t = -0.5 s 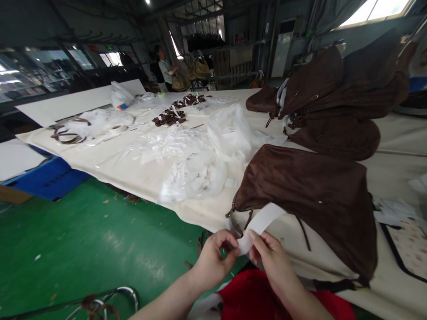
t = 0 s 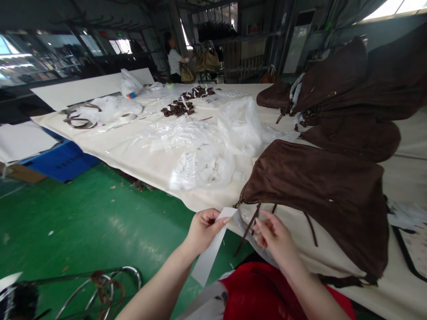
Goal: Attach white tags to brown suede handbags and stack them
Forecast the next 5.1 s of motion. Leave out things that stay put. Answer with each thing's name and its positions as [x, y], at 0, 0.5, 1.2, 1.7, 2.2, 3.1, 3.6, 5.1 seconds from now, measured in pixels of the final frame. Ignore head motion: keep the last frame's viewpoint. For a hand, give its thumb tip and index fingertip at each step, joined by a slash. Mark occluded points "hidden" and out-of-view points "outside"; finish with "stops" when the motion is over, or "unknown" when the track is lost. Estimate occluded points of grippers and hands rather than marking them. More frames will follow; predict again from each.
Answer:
white translucent tag sleeve: [212, 247] [205, 249] [212, 255] [221, 245] [224, 239] [210, 254] [231, 242] [241, 235]
left hand: [229, 220]/[223, 227] [223, 228]/[222, 233] [233, 240]/[231, 242] [238, 235]/[237, 241] [236, 227]/[235, 236] [235, 231]/[223, 241] [245, 220]/[237, 229] [251, 205]/[252, 212]
right hand: [253, 222]/[254, 217] [249, 218]/[244, 220] [263, 207]/[261, 210] [251, 214]/[244, 218] [254, 211]/[246, 216] [258, 221]/[245, 216] [272, 211]/[266, 201] [255, 206]/[259, 215]

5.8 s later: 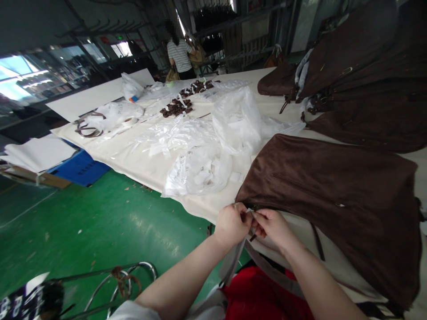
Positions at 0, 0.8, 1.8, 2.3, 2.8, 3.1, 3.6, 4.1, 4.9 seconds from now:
white translucent tag sleeve: [235, 251] [242, 252] [249, 225] [252, 214] [218, 262] [216, 271] [217, 273] [218, 280] [241, 242]
left hand: [246, 215]/[245, 219] [252, 212]/[258, 227] unknown
right hand: [251, 213]/[252, 223] [256, 212]/[256, 221] outside outside [353, 247]/[344, 247] [253, 233]/[254, 242] [246, 241]/[248, 247] [245, 236]/[246, 246] [245, 243]/[248, 252]

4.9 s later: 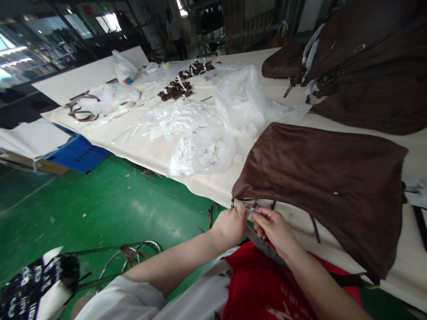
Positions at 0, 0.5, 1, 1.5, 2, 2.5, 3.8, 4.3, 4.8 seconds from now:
brown suede handbag: [328, 176] [328, 176] [330, 180] [332, 179] [332, 183] [340, 184] [338, 189] [343, 188] [339, 187]
white translucent tag sleeve: [246, 213] [224, 244] [229, 236] [228, 241] [229, 243] [264, 246] [255, 231] [263, 267] [261, 265]
left hand: [245, 219]/[249, 214] [253, 213]/[249, 221] [263, 199]/[260, 162] [268, 201]/[261, 164] [268, 204]/[259, 166] [290, 197]/[290, 163] [282, 212]/[282, 172] [257, 213]/[273, 179] [258, 214]/[271, 180]
right hand: [250, 213]/[252, 221] [251, 209]/[252, 223] [252, 206]/[256, 212] [252, 208]/[251, 212] [253, 210]/[251, 214] [288, 211]/[287, 215] [262, 224]/[260, 224] stops

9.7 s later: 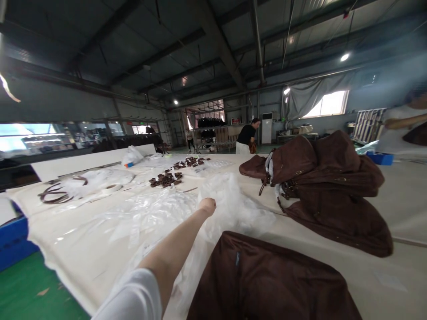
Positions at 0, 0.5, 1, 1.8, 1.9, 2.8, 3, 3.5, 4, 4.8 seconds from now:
left hand: [218, 206]/[216, 204] [214, 204]/[212, 206] outside outside outside outside outside outside outside outside

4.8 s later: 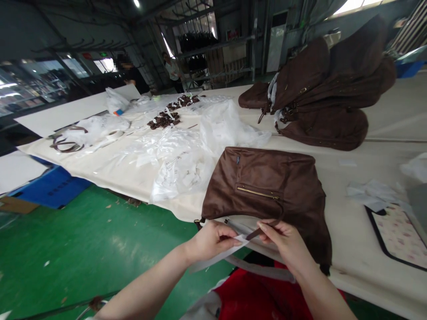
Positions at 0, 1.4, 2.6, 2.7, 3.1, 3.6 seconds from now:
white translucent tag sleeve: [219, 255] [246, 234] [248, 227] [248, 226] [250, 230] [266, 207]
left hand: [241, 244]/[239, 249] [273, 214]/[261, 220] [269, 205]/[263, 211] [269, 206]/[263, 211] [264, 207]/[263, 210] [270, 220]/[270, 214]
right hand: [261, 225]/[256, 225] [281, 210]/[275, 200] [268, 207]/[269, 214] stops

